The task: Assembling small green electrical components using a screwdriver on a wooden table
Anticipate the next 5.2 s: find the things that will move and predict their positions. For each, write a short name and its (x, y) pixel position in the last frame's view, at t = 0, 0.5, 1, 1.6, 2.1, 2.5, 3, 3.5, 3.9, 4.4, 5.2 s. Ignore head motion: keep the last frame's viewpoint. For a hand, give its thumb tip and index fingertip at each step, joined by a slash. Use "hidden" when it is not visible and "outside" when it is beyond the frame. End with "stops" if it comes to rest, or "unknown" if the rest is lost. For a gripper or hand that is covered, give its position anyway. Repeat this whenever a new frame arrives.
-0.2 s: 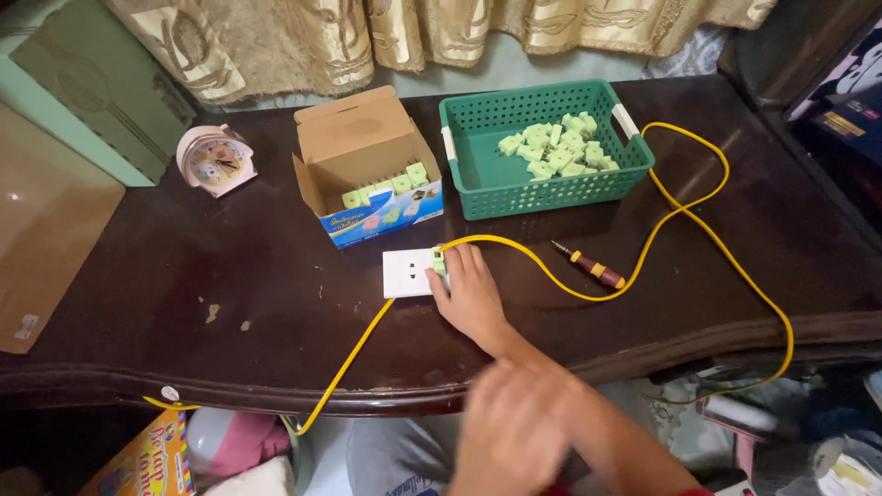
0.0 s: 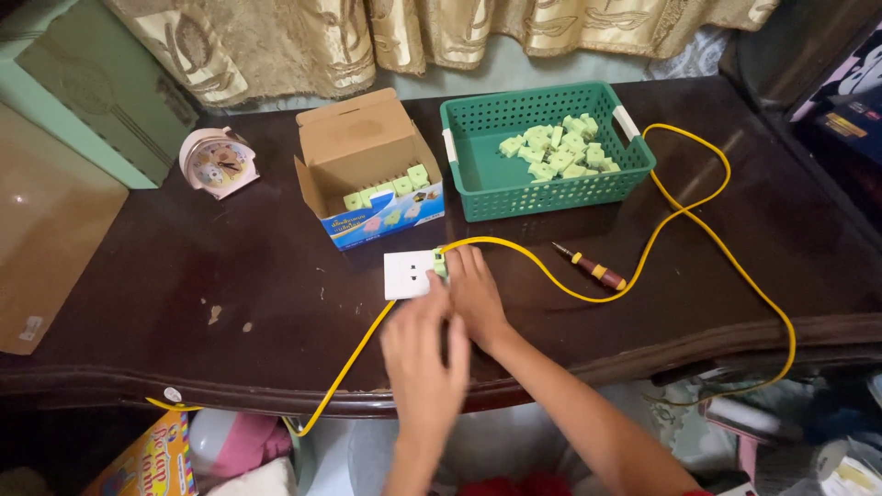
green plug with yellow cord: (440, 262) (440, 263) (440, 262) (439, 262) (441, 263) (448, 259) (497, 278) (534, 282) (529, 288) stops
maroon and yellow screwdriver: (595, 269) (595, 269) (595, 269) (595, 269) (595, 269) (595, 269) (595, 269) (592, 276) (568, 253) (551, 256) (538, 261)
left hand: (457, 324)/(447, 298) (431, 296)/(397, 269) (439, 304)/(390, 272) (441, 302)/(389, 273) (442, 302)/(390, 274) (444, 302)/(391, 275) (499, 295)/(492, 265) (539, 297)/(534, 273) (534, 300)/(524, 267) (533, 302)/(521, 269) (533, 304)/(524, 277)
right hand: (431, 274)/(444, 263) (431, 275)/(441, 256) (429, 274)/(439, 255) (429, 275)/(443, 256) (428, 275)/(444, 259) (434, 273)/(452, 259) (497, 284)/(500, 275) (598, 287)/(598, 271) (564, 253)/(587, 225) (542, 258)/(556, 230) (537, 255)/(545, 241)

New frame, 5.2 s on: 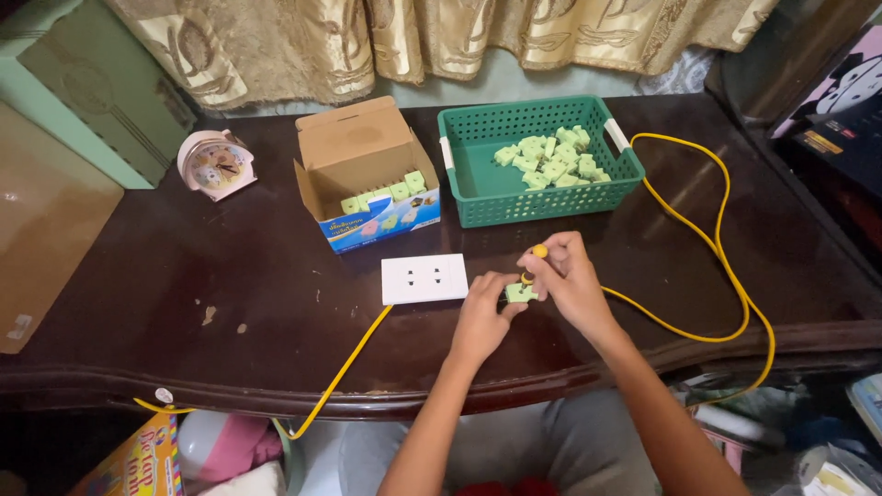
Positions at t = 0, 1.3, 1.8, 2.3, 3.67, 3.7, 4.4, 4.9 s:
right hand: (531, 259)/(538, 246) (542, 248)/(527, 243) (530, 253)/(511, 244) (530, 258)/(537, 250) (521, 257)/(515, 253) (523, 256)/(515, 252) (534, 244)/(511, 245) (536, 253)/(533, 251)

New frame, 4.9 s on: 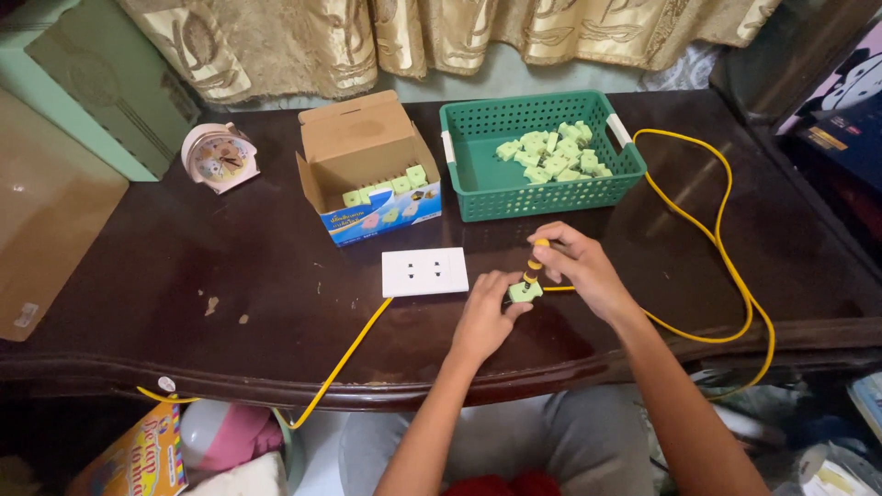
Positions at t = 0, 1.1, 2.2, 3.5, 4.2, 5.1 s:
maroon and yellow screwdriver: (535, 263) (538, 256) (540, 259) (531, 263) (531, 267) (521, 276)
left hand: (531, 307)/(523, 276) (530, 307)/(525, 277) (529, 305)/(523, 274) (527, 304)/(527, 280) (525, 304)/(526, 280) (516, 314)/(515, 296)
right hand: (538, 248)/(535, 246) (545, 238)/(532, 232) (548, 242)/(534, 235) (538, 245)/(516, 239) (538, 242)/(539, 241) (531, 254)/(516, 249)

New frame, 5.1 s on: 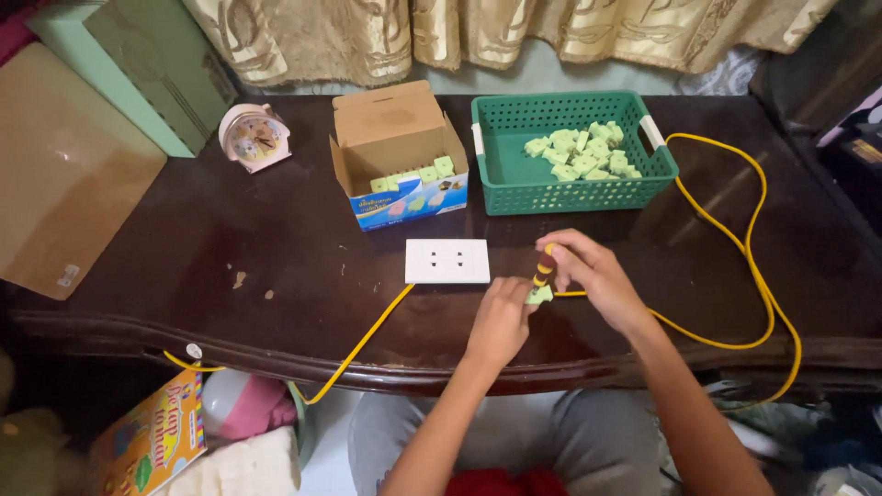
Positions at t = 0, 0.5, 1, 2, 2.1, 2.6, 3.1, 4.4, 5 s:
green plug with yellow cord: (539, 295) (504, 302) (498, 302) (499, 302) (498, 302) (498, 303) (497, 304) (500, 304) (504, 329)
maroon and yellow screwdriver: (544, 269) (518, 279) (505, 274) (507, 275) (509, 276) (507, 273) (507, 275) (523, 261) (526, 271)
left hand: (535, 307)/(535, 289) (503, 317)/(502, 297) (500, 318)/(489, 297) (499, 317)/(490, 298) (499, 317)/(490, 298) (500, 319)/(490, 299) (500, 319)/(490, 298) (501, 320)/(491, 292) (503, 342)/(486, 299)
right hand: (556, 247)/(541, 241) (515, 273)/(524, 260) (506, 259)/(499, 238) (521, 253)/(498, 248) (522, 253)/(501, 241) (520, 252)/(499, 245) (520, 253)/(498, 250) (530, 246)/(524, 235) (536, 255)/(530, 255)

